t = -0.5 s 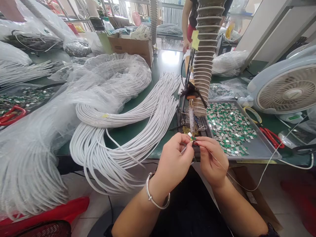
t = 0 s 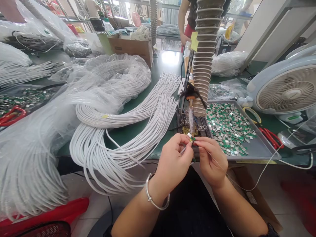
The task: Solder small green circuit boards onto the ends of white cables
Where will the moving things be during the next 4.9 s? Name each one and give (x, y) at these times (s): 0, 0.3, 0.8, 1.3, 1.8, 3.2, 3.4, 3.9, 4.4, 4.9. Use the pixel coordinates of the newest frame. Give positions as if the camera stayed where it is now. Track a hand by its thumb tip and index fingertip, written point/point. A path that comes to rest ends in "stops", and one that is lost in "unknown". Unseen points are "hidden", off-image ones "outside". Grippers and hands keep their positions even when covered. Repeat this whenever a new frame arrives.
solder wire: (231, 178) (230, 179) (231, 186) (221, 200) (225, 200) (232, 209) (234, 207) (232, 207) (265, 221) (273, 208)
single white cable: (184, 149) (183, 152) (192, 169) (175, 194) (175, 194) hidden hidden hidden hidden hidden
small green circuit board: (192, 138) (190, 139) (191, 157) hidden hidden hidden hidden hidden hidden hidden
bunch of white cables: (154, 134) (154, 134) (154, 134) (154, 134) (160, 119) (162, 130) (160, 121) hidden outside (219, 199)
left hand: (191, 144)/(191, 147) (191, 146)/(190, 149) (187, 167)/(192, 168) (157, 148)/(160, 138) (156, 135)/(157, 131) (175, 111)/(172, 109) (172, 106)/(171, 108) (160, 112)/(163, 90) outside (213, 186)/(215, 185)
right hand: (200, 148)/(194, 145) (200, 150)/(194, 147) (202, 160)/(195, 156) (195, 177)/(188, 174) (206, 186)/(198, 182) (210, 197)/(204, 193) (212, 196)/(206, 193) (211, 197)/(206, 194) (232, 209)/(217, 203) (238, 183)/(224, 179)

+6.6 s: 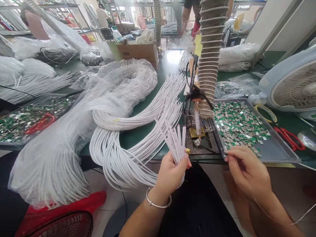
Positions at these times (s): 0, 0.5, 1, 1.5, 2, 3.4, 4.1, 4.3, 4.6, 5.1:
solder wire: (258, 204) (241, 203) (234, 206) (236, 207) (233, 206) (224, 180) (235, 200) (235, 196) (240, 196) (241, 194)
bunch of white cables: (178, 153) (179, 158) (184, 159) (183, 160) (183, 160) (187, 157) (185, 150) (187, 148) (188, 147) (189, 145)
small green circuit board: (225, 153) (207, 160) (197, 161) (199, 161) (197, 163) (202, 157) (200, 149) (201, 147) (201, 145) (203, 143)
left hand: (189, 156)/(188, 154) (195, 158)/(193, 168) (197, 163)/(195, 177) (195, 162)/(197, 167) (194, 163)/(196, 167) (202, 159)/(201, 159) (196, 151)/(196, 148) (196, 150)/(197, 146) (197, 147)/(199, 144) (198, 145)/(200, 142)
right hand: (231, 156)/(224, 155) (213, 163)/(207, 162) (202, 163)/(197, 162) (206, 161)/(202, 165) (202, 163)/(198, 166) (206, 159)/(203, 158) (217, 161)/(215, 150) (215, 158)/(213, 152) (210, 157)/(203, 152) (209, 153)/(202, 149)

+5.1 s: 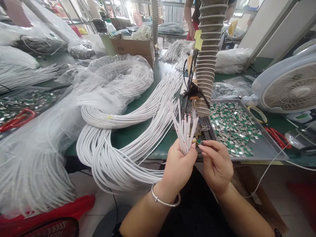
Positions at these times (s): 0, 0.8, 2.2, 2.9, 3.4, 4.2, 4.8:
solder wire: (237, 192) (237, 191) (237, 185) (236, 196) (234, 193) (237, 180) (237, 181)
bunch of white cables: (185, 144) (185, 143) (185, 142) (184, 148) (181, 150) (184, 145) (185, 141)
small green circuit board: (199, 142) (199, 141) (200, 141) (198, 148) (195, 149) (195, 143) (197, 140)
left hand: (194, 144)/(196, 141) (194, 144)/(195, 140) (194, 144)/(195, 140) (194, 148)/(194, 145) (193, 151)/(194, 151) (194, 147)/(197, 143) (194, 143)/(196, 137)

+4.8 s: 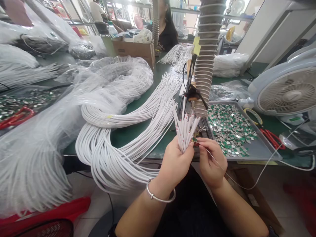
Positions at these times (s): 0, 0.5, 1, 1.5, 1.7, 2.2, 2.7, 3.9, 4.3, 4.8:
solder wire: (232, 179) (231, 181) (233, 178) (252, 187) (251, 173) (247, 170) (241, 174) (232, 180) (228, 180) (226, 181)
bunch of white cables: (184, 141) (184, 141) (181, 148) (178, 157) (178, 155) (181, 159) (187, 163) (180, 153) stops
small green circuit board: (195, 140) (195, 139) (193, 146) (203, 153) (202, 153) (201, 155) (205, 155) (198, 159) stops
small green circuit board: hidden hidden hidden hidden hidden (218, 131) (207, 151) (198, 149) (195, 149) (194, 150)
left hand: (192, 142)/(194, 137) (192, 142)/(193, 138) (191, 148)/(192, 147) (190, 156)/(191, 154) (191, 157)/(191, 158) (192, 159)/(194, 161) (198, 166)/(202, 170) (191, 152)/(190, 156) (191, 151)/(192, 152) (192, 153)/(192, 152)
right hand: (201, 147)/(198, 145) (200, 146)/(197, 144) (204, 154)/(198, 150) (220, 148)/(214, 144) (221, 136)/(216, 135) (220, 134)/(216, 134) (209, 158)/(208, 156) (201, 151)/(199, 150) (198, 150)/(197, 151) (199, 151)/(196, 152)

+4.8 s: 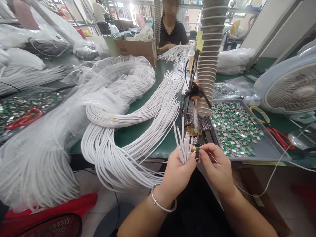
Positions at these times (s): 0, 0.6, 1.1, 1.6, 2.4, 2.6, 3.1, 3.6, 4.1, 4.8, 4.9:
solder wire: (231, 182) (240, 188) (239, 186) (238, 184) (237, 184) (237, 185) (235, 184) (235, 183) (236, 184) (237, 190) (239, 193)
bunch of white cables: (185, 152) (184, 148) (184, 148) (184, 145) (186, 143) (186, 143) (185, 143) (186, 142) (186, 144) (183, 148) (183, 148)
small green circuit board: (197, 149) (197, 145) (198, 145) (197, 143) (200, 140) (200, 140) (199, 140) (200, 140) (199, 142) (200, 149) (199, 146)
left hand: (196, 152)/(195, 151) (195, 148)/(194, 147) (194, 148)/(194, 147) (195, 147)/(195, 145) (196, 144)/(197, 141) (196, 144)/(196, 141) (195, 145)/(196, 143) (196, 145)/(196, 141) (195, 146)/(196, 143) (197, 151)/(195, 155) (196, 149)/(195, 153)
right hand: (202, 151)/(200, 152) (210, 156)/(205, 149) (208, 156)/(201, 151) (207, 154)/(201, 149) (206, 149)/(200, 144) (206, 150)/(200, 145) (205, 150)/(199, 146) (205, 150)/(199, 144) (206, 152)/(200, 145) (208, 153)/(201, 147) (212, 154)/(205, 145)

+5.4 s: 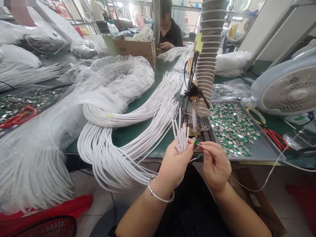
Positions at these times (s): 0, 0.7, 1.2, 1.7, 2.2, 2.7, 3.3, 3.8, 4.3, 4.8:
right hand: (206, 152)/(201, 149) (205, 149)/(200, 146) (205, 150)/(200, 147) (202, 148)/(197, 146) stops

